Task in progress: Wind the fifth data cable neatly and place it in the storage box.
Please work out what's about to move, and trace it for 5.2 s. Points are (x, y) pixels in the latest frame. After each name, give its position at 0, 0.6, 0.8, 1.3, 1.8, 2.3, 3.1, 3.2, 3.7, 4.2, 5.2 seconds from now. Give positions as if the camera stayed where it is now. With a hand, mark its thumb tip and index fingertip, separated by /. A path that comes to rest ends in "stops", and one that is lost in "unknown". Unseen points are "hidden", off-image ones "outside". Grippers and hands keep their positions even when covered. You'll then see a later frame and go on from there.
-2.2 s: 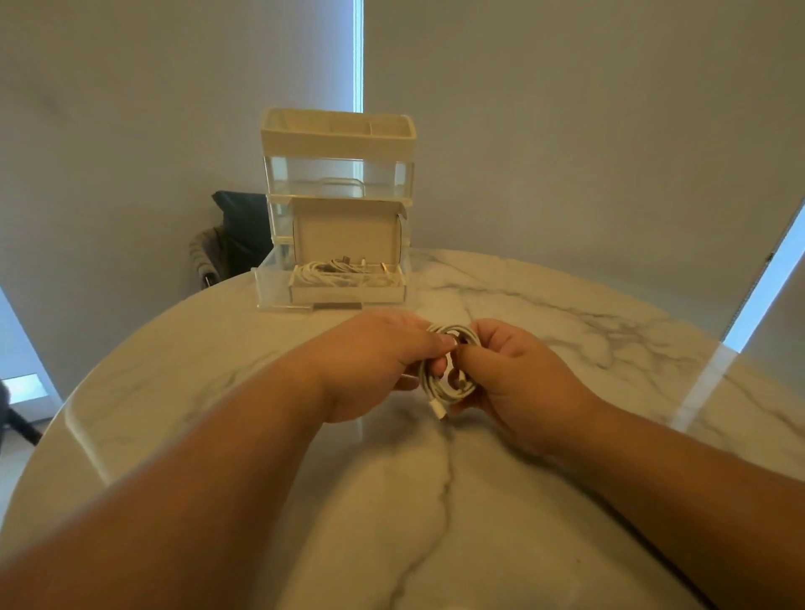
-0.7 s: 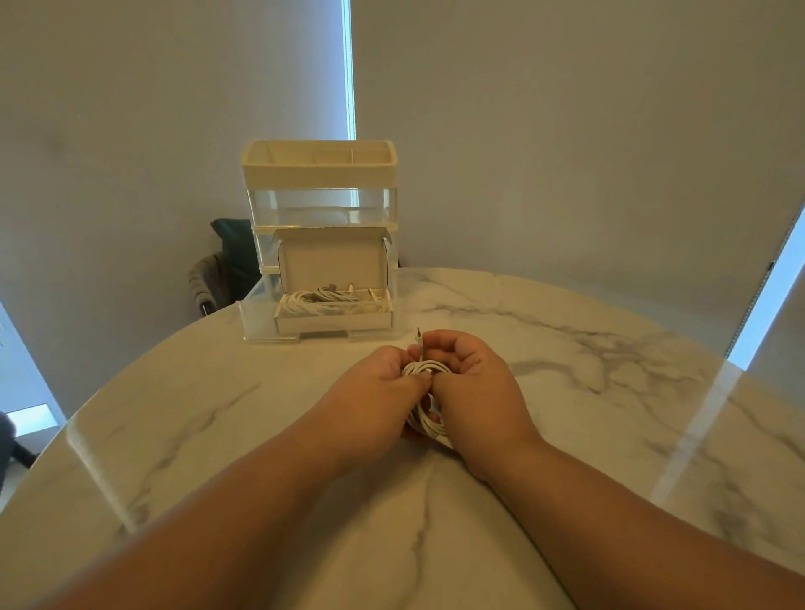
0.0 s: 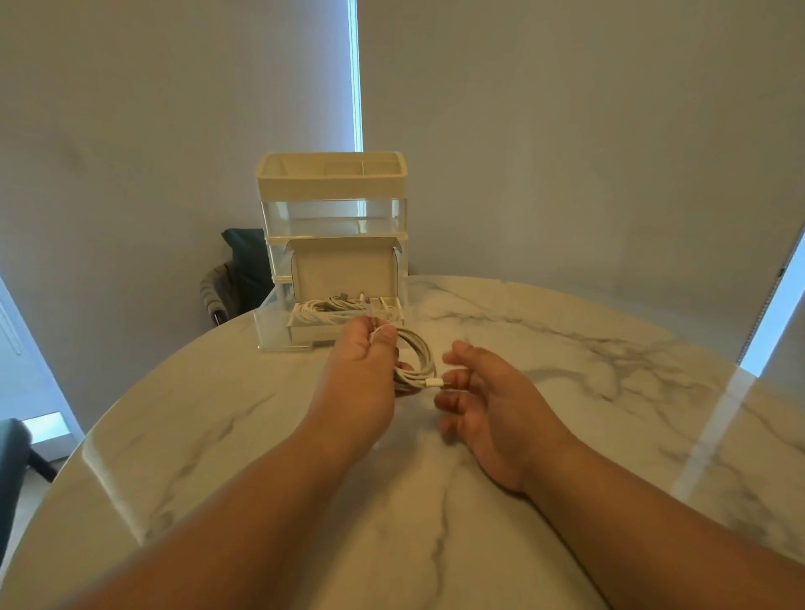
coiled white data cable: (406, 360) (383, 341) (371, 339) (420, 364) (417, 359) (422, 371) (425, 364) (428, 364) (431, 360) (443, 378) (442, 369)
left hand: (387, 323)/(403, 332) (365, 311)/(373, 316) (350, 309)/(363, 314) (401, 325)/(417, 340) (405, 328)/(420, 328) (410, 340)/(420, 349) (397, 339)/(388, 352) (404, 338)/(395, 350) (368, 349)/(385, 350) (413, 359)/(419, 369) (416, 352)/(403, 358)
right hand: (442, 346)/(438, 359) (420, 381)/(443, 384) (403, 393)/(399, 387) (416, 405)/(403, 387) (420, 366)/(413, 360) (432, 384)/(452, 354) (454, 349)/(456, 351) (455, 350)/(460, 350) (462, 349)/(467, 352) (458, 357)/(461, 351) (461, 352)/(470, 343)

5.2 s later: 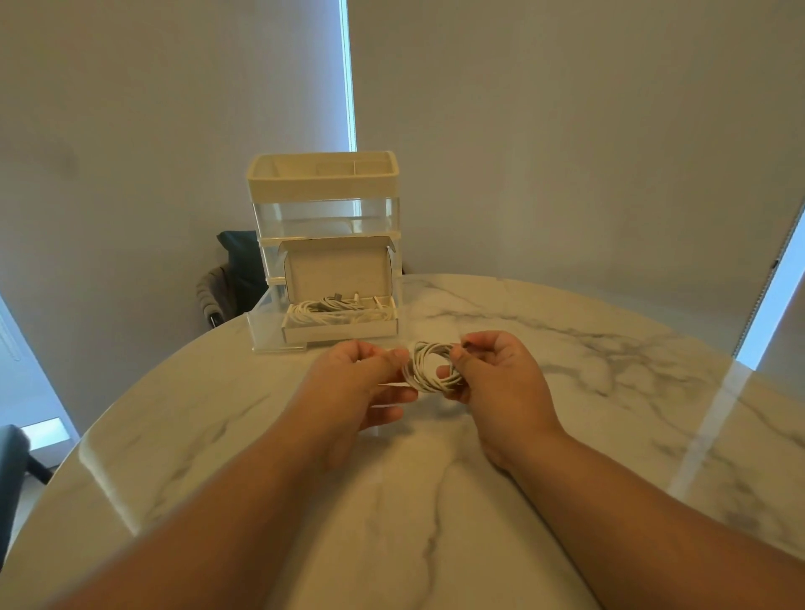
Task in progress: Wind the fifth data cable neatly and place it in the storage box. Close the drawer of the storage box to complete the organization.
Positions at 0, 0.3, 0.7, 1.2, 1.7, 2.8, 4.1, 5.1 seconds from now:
coiled white data cable: (434, 367) (439, 383) (428, 372) (430, 373) (420, 361) (395, 357) (352, 296) (348, 303)
left hand: (408, 351)/(395, 357) (433, 374)/(408, 373) (417, 378)/(404, 364) (376, 355)/(381, 358) (402, 364)/(396, 357) (378, 348)/(369, 335) (327, 315)/(328, 317) (325, 316)/(328, 317)
right hand: (453, 350)/(462, 341) (440, 355)/(446, 346) (439, 358)/(437, 348) (440, 361)/(436, 355) (438, 356)/(435, 345) (384, 381)/(391, 327) (352, 289)/(349, 263) (348, 305)/(361, 299)

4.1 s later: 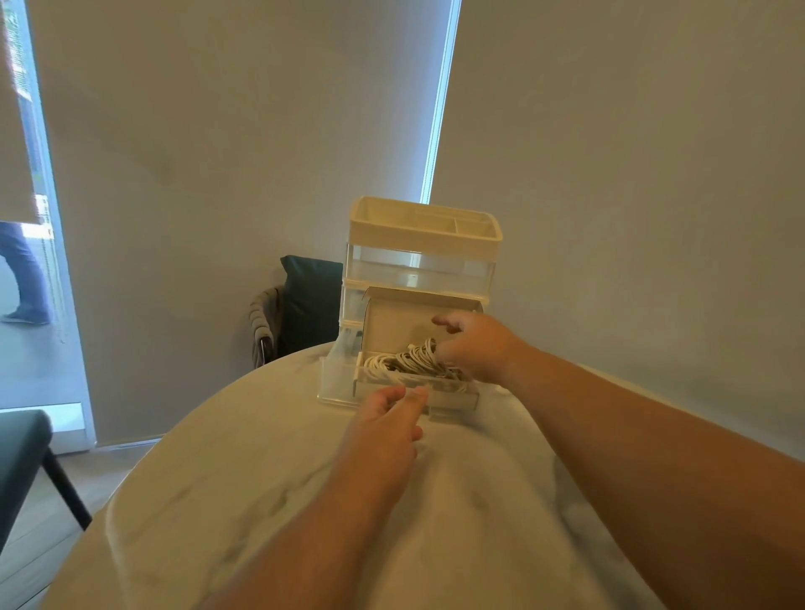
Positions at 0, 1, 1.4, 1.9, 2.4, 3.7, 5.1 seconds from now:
left hand: (419, 384)/(413, 383) (417, 385)/(414, 384) (395, 367)/(393, 359) (367, 296)/(365, 285) (355, 304)/(356, 280) (372, 343)/(381, 328) (413, 370)/(386, 345)
right hand: (439, 353)/(434, 322) (428, 369)/(439, 363) (485, 320)/(484, 337) (494, 325)/(488, 329) (479, 326)/(484, 300) (479, 345)/(461, 342) (439, 380)/(466, 359)

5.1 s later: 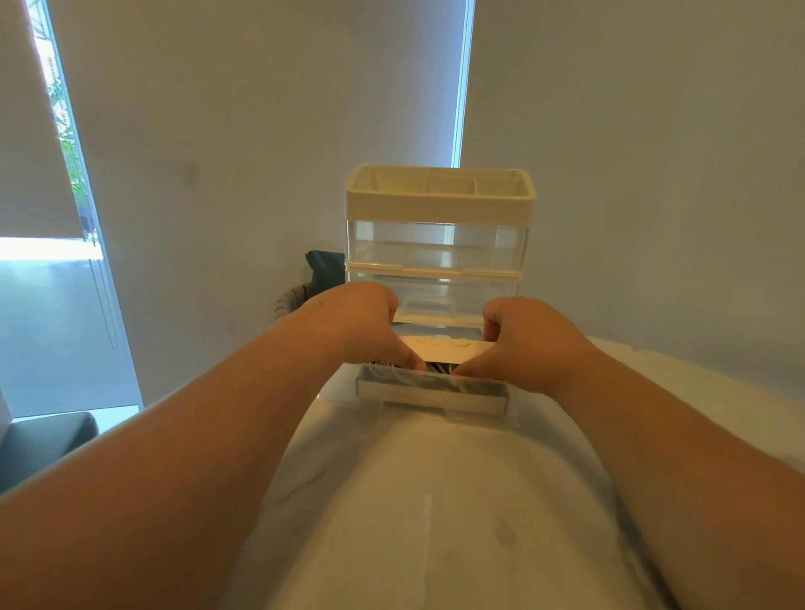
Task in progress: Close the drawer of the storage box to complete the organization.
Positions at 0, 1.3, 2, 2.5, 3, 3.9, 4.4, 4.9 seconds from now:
left hand: (423, 362)/(389, 333) (424, 360)/(389, 334) (462, 364)/(394, 337) (450, 358)/(399, 333) (448, 360)/(397, 336) (431, 348)/(401, 350) (410, 350)/(402, 348) (405, 350)/(407, 338)
right hand: (456, 375)/(489, 347) (479, 361)/(488, 347) (466, 368)/(481, 345) (479, 357)/(483, 345) (484, 350)/(482, 350) (485, 358)/(478, 364) stops

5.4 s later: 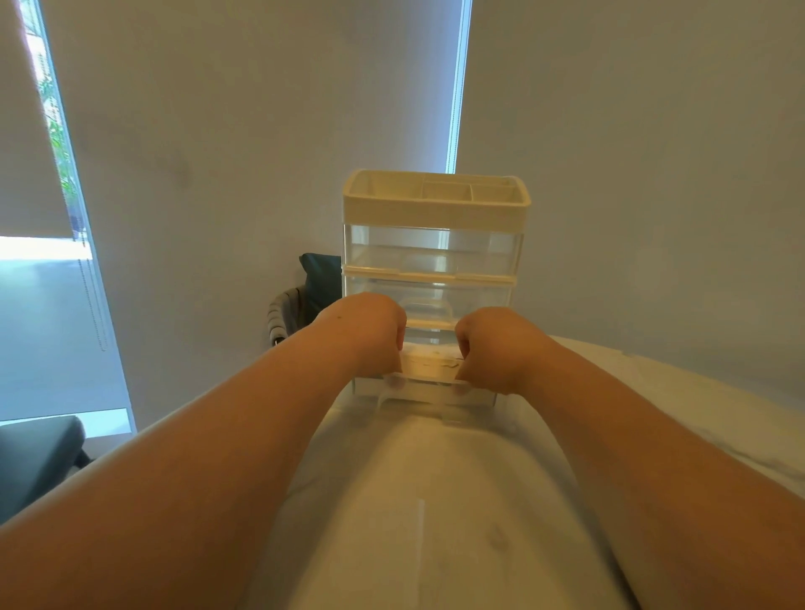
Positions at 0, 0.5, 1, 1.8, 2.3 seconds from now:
small white cardboard box with hinged lid: (426, 376) (426, 375) (424, 376) (427, 353) (436, 355)
left hand: (395, 358)/(399, 345) (404, 365)/(405, 345) (398, 361)/(400, 346) (415, 358)/(398, 370) (430, 351)/(414, 344)
right hand: (453, 380)/(463, 361) (447, 384)/(464, 362) (460, 365)/(455, 362) (444, 381)/(439, 375) (448, 365)/(460, 369)

